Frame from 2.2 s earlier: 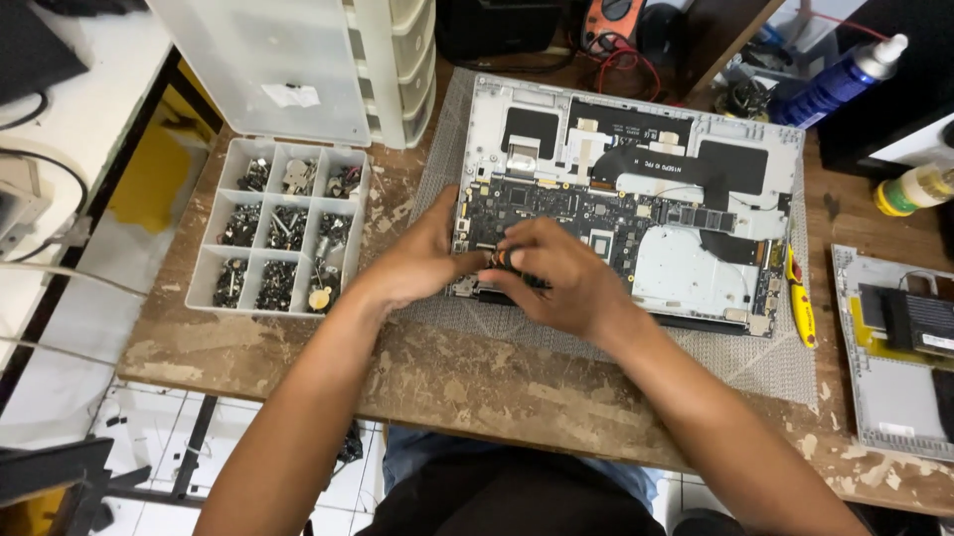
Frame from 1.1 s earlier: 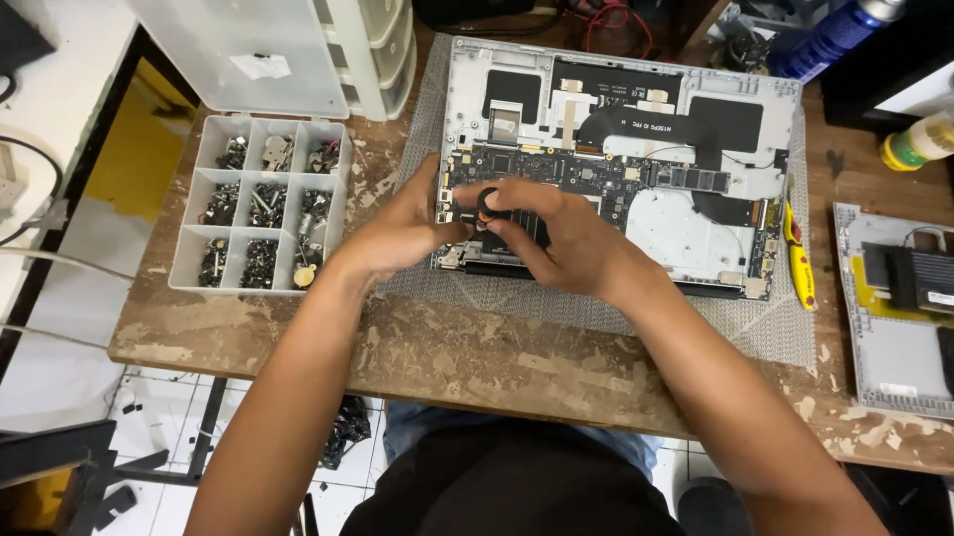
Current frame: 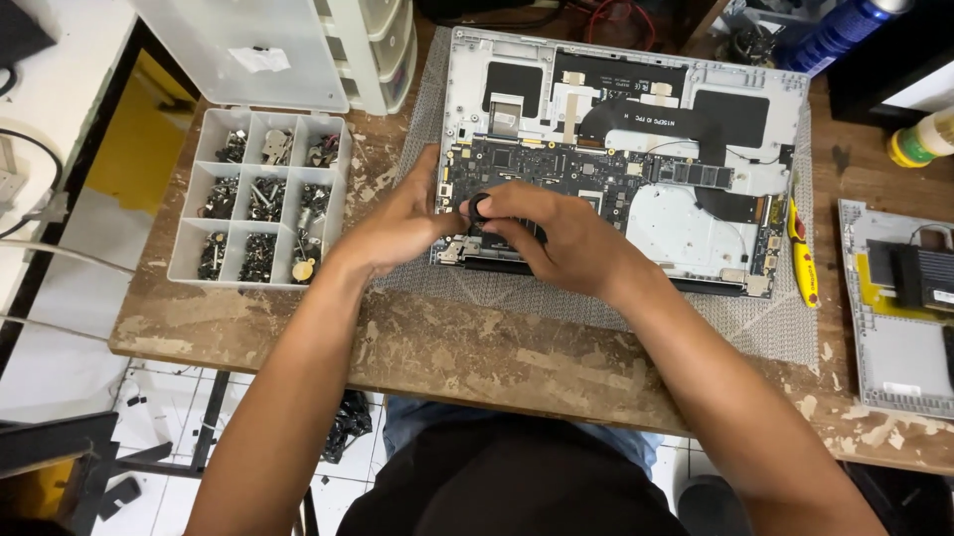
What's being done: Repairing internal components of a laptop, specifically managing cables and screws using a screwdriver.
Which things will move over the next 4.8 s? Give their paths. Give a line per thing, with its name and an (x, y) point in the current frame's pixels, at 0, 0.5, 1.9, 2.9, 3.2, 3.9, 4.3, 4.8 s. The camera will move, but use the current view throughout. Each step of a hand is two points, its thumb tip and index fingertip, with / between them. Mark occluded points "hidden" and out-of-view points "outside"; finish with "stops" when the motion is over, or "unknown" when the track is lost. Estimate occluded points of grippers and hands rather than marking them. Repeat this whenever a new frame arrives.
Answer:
orange and black screwdriver: (477, 213) (477, 210) (482, 217) (467, 228) (473, 226) (471, 208) (479, 198) (483, 189)
left hand: (454, 235)/(434, 154) (448, 235)/(435, 153) (464, 236)/(438, 154) (458, 245)/(440, 161) (459, 239)/(437, 160) (456, 173)/(442, 148) stops
right hand: (493, 226)/(487, 209) (479, 231)/(481, 212) (473, 238)/(488, 217) (485, 240)/(472, 237) (474, 240)/(478, 226) (475, 226)/(469, 200) (474, 214)/(470, 169) (480, 207)/(481, 149)

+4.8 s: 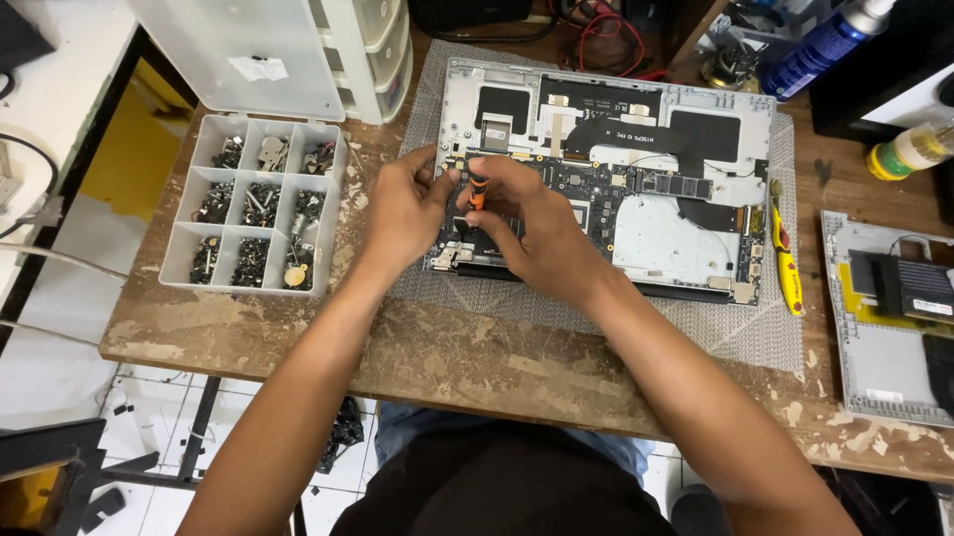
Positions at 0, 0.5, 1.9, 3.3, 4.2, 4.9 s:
left hand: (456, 183)/(440, 165) (456, 187)/(446, 172) (456, 199)/(456, 173) (294, 292)/(392, 325) (364, 183)/(394, 219) (344, 387)/(451, 510)
right hand: (472, 213)/(474, 157) (471, 209)/(476, 146) (478, 220)/(480, 155) (493, 217)/(502, 161) (487, 216)/(492, 152) (486, 219)/(488, 159)

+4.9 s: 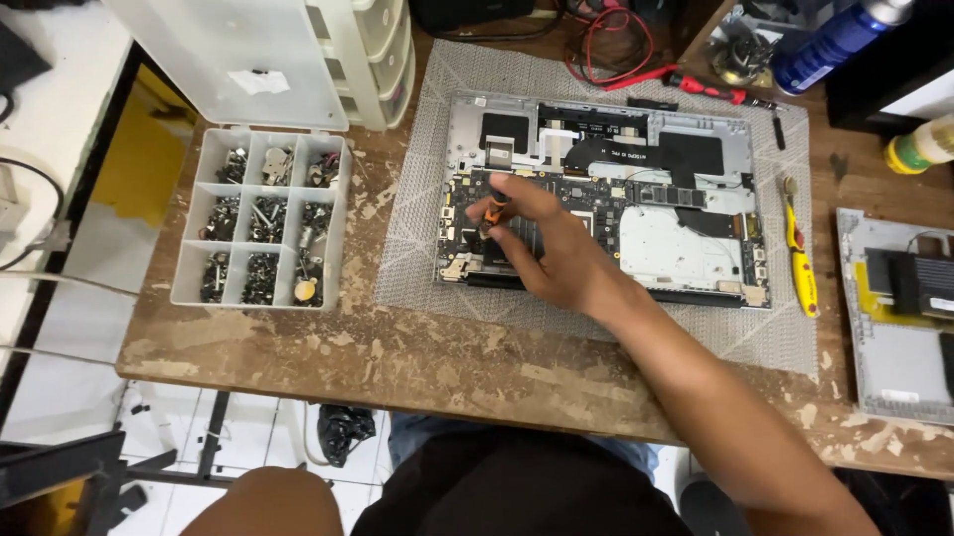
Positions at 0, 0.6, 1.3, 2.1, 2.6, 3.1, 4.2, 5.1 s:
orange and black screwdriver: (492, 213) (598, 151) (649, 183) (663, 174) (660, 177) (661, 178) (652, 196) (648, 195)
left hand: (356, 490)/outside (537, 88)/(524, 131) (569, 202)/(580, 178) (580, 203)/(582, 194) (585, 204)/(588, 188) (583, 213)/(591, 191) (580, 192)/(589, 178) (573, 189)/(588, 175)
right hand: (491, 231)/(491, 174) (570, 182)/(655, 97) (637, 196)/(694, 144) (636, 193)/(701, 131) (633, 201)/(695, 135) (631, 206)/(690, 140) (628, 204)/(672, 192) (626, 203)/(665, 193)

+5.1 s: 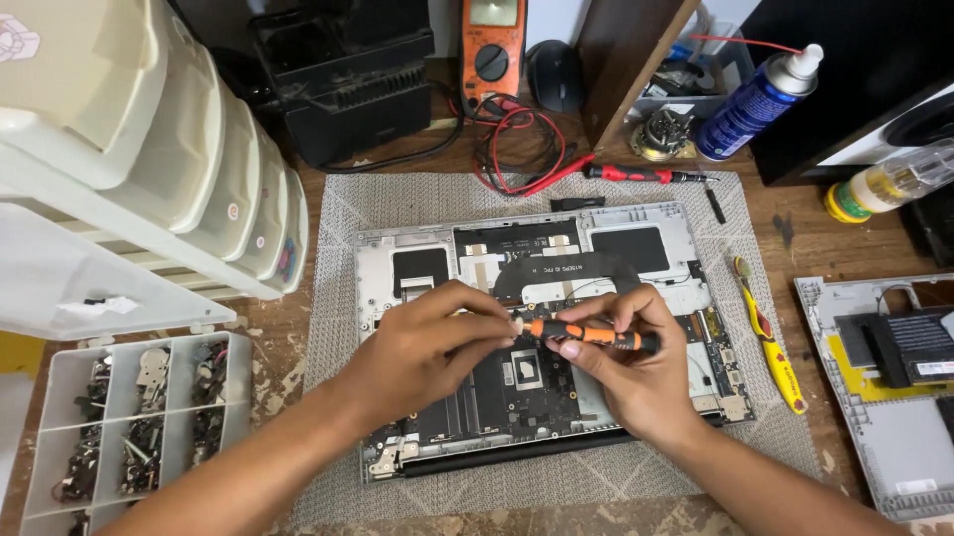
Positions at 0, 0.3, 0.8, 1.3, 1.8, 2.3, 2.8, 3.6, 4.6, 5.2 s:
orange and black screwdriver: (592, 335) (581, 334) (582, 333) (575, 337) (586, 326) (583, 325) (587, 325) (592, 323) (597, 322) (666, 338)
left hand: (505, 351)/(516, 339) (496, 349)/(507, 344) (490, 349)/(507, 346) (487, 355)/(494, 350) (498, 339)/(516, 338) (495, 345)/(508, 338) (485, 324)/(486, 324) (490, 319)/(502, 309) (489, 323)/(506, 292) (529, 482)/(578, 391)
right hand: (570, 347)/(611, 333) (560, 345)/(603, 329) (551, 346)/(598, 332) (546, 347)/(593, 335) (565, 333)/(602, 321) (566, 333)/(600, 320) (578, 326)/(611, 319) (586, 323)/(619, 319) (590, 327)/(619, 298) (662, 358)/(740, 301)

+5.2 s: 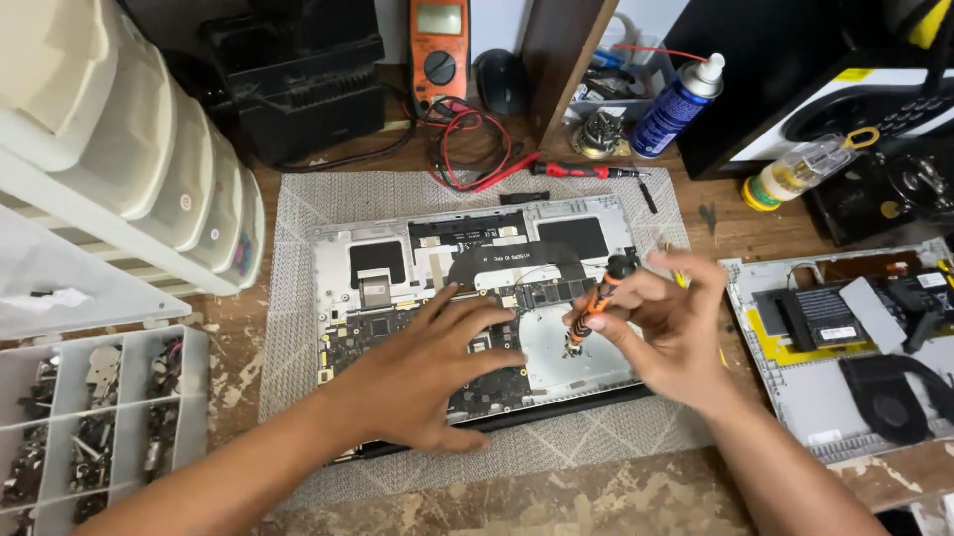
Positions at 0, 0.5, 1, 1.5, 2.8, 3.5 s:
orange and black screwdriver: (595, 304) (579, 315) (557, 328) (545, 328) (544, 342) (539, 344)
left hand: (483, 451)/(524, 362) (484, 446)/(520, 381) (480, 435)/(512, 372) (477, 436)/(506, 377) (479, 433)/(511, 371) (477, 433)/(513, 371)
right hand: (595, 324)/(651, 265) (569, 337)/(611, 287) (546, 349)/(583, 308) (537, 351)/(565, 307) (534, 364)/(563, 334) (532, 372)/(553, 333)

